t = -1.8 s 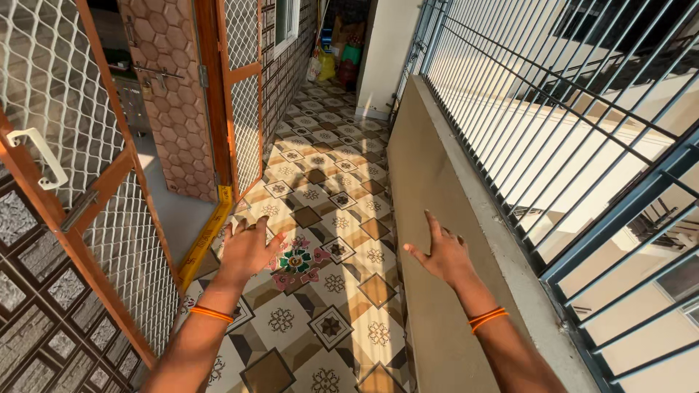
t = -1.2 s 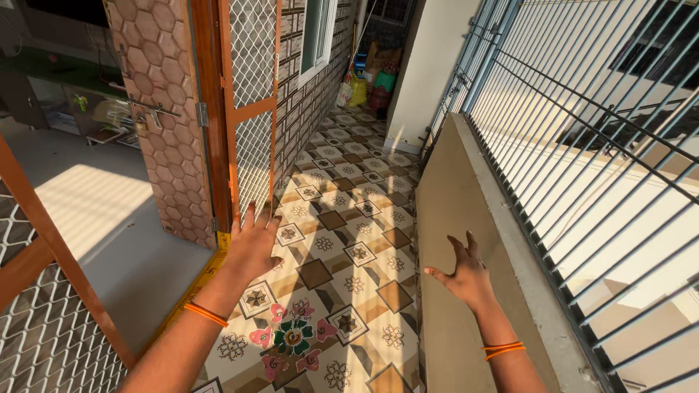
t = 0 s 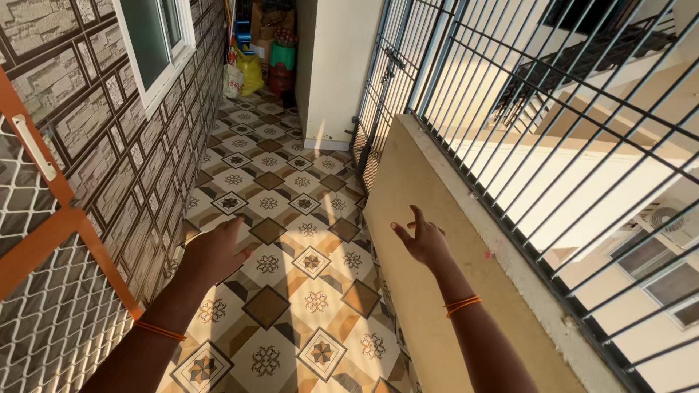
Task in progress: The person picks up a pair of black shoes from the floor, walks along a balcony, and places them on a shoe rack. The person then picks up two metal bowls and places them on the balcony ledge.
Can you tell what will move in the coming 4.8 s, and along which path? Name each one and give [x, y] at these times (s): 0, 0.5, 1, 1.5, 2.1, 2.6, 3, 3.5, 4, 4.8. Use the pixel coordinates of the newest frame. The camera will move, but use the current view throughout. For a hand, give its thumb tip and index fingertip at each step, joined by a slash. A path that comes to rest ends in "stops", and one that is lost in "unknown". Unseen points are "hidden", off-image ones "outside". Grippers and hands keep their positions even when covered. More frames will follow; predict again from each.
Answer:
left hand: [251, 252]/[239, 216] [228, 139]/[221, 114] [261, 90]/[253, 81] [246, 38]/[236, 37] [226, 38]/[221, 26] [236, 23]/[230, 21] [231, 25]/[227, 17] [243, 24]/[242, 23] [250, 24]/[250, 22] [265, 51]/[266, 51]
right hand: [394, 221]/[414, 200] [301, 132]/[306, 105] [317, 88]/[325, 74] [297, 47]/[307, 40] [278, 49]/[282, 40] [282, 44]/[290, 42] [264, 35]/[267, 33] [273, 50]/[277, 49] [277, 52]/[281, 54] [279, 80]/[281, 82]

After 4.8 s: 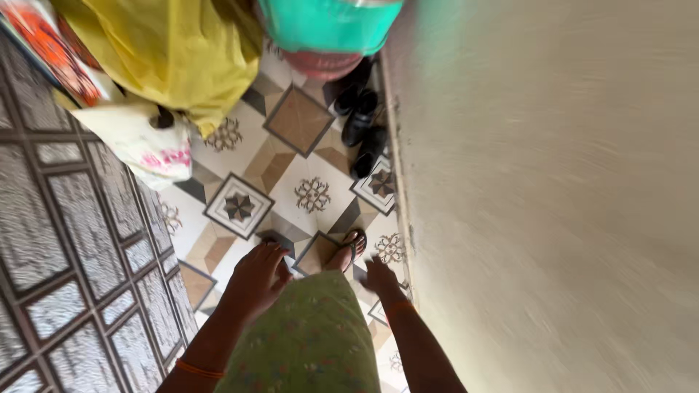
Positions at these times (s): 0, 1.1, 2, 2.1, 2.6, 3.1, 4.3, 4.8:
black shoe with straps: [369, 153] [330, 224] [110, 318] outside outside outside outside outside
left hand: [288, 277]/[287, 251] [283, 274]/[278, 255] outside outside outside outside outside outside
right hand: [360, 279]/[366, 257] [341, 231]/[337, 234] outside outside unknown

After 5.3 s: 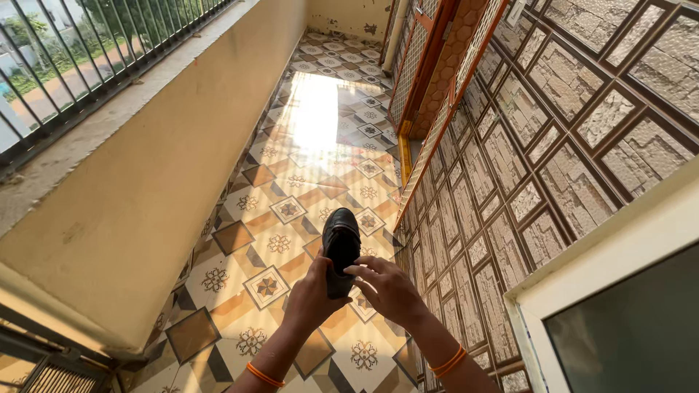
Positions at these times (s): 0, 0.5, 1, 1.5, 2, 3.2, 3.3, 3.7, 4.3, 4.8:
black shoe with straps: [341, 249] [337, 113] [281, 56] [282, 22] outside outside outside outside outside outside
left hand: [350, 299]/[328, 265] [334, 153]/[328, 131] [284, 82]/[275, 62] [280, 37]/[276, 20] outside outside outside outside outside outside
right hand: [358, 287]/[351, 269] [340, 116]/[342, 95] [289, 61]/[290, 45] [290, 25]/[292, 17] outside outside outside outside outside outside

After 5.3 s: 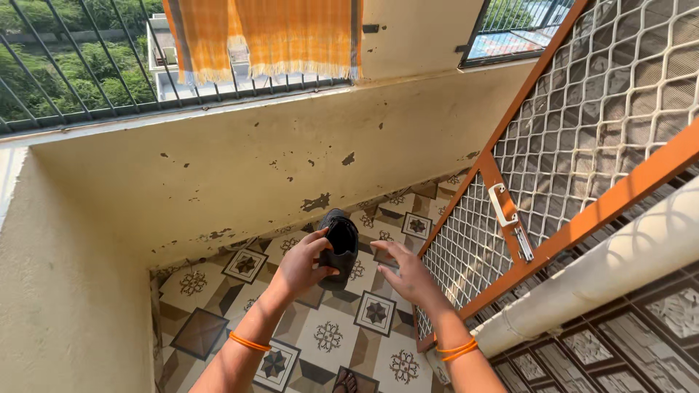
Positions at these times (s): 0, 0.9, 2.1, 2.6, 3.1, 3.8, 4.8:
black shoe with straps: [339, 247] [383, 76] [530, 38] [607, 46] [647, 48] [688, 46] outside
left hand: [334, 271]/[330, 247] [378, 86]/[377, 78] [523, 43]/[525, 38] [597, 52]/[601, 47] [640, 51]/[642, 43] [685, 46]/[688, 41] outside
right hand: [378, 268]/[374, 242] [420, 92]/[425, 86] [542, 60]/[555, 50] [603, 54]/[615, 45] [649, 47]/[649, 50] [690, 43]/[687, 49] outside

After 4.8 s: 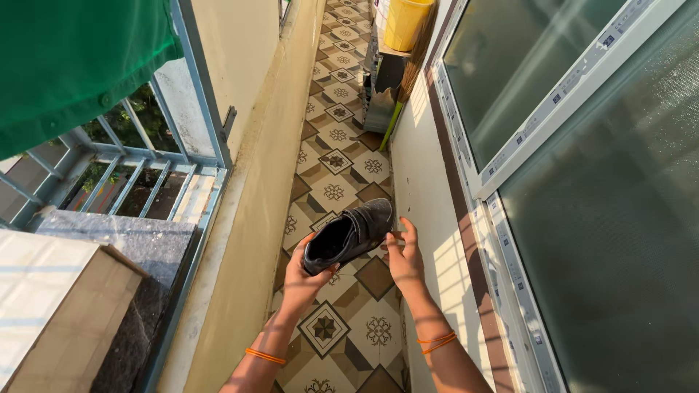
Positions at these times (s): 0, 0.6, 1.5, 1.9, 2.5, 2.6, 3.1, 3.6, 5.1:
black shoe with straps: [347, 235] [360, 93] outside outside outside outside outside [339, 30] [373, 72]
left hand: [331, 266]/[319, 231] [356, 105]/[347, 87] outside outside outside outside outside [335, 18]/[332, 17] [340, 43]/[340, 44]
right hand: [386, 235]/[396, 217] [381, 95]/[381, 93] outside outside outside outside outside [337, 33]/[341, 34] [361, 76]/[366, 77]

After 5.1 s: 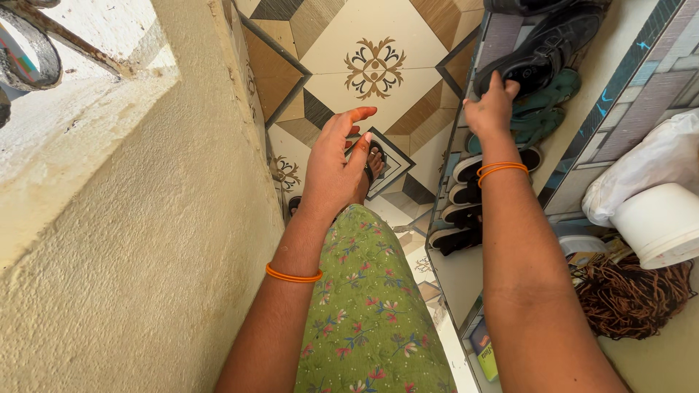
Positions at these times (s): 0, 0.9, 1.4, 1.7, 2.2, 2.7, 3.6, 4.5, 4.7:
black shoe with straps: [540, 52] [665, 149] hidden hidden hidden hidden hidden hidden hidden
left hand: [368, 135]/[373, 108] [402, 293]/[383, 206] unknown
right hand: [466, 101]/[490, 76] [532, 240]/[460, 180] unknown

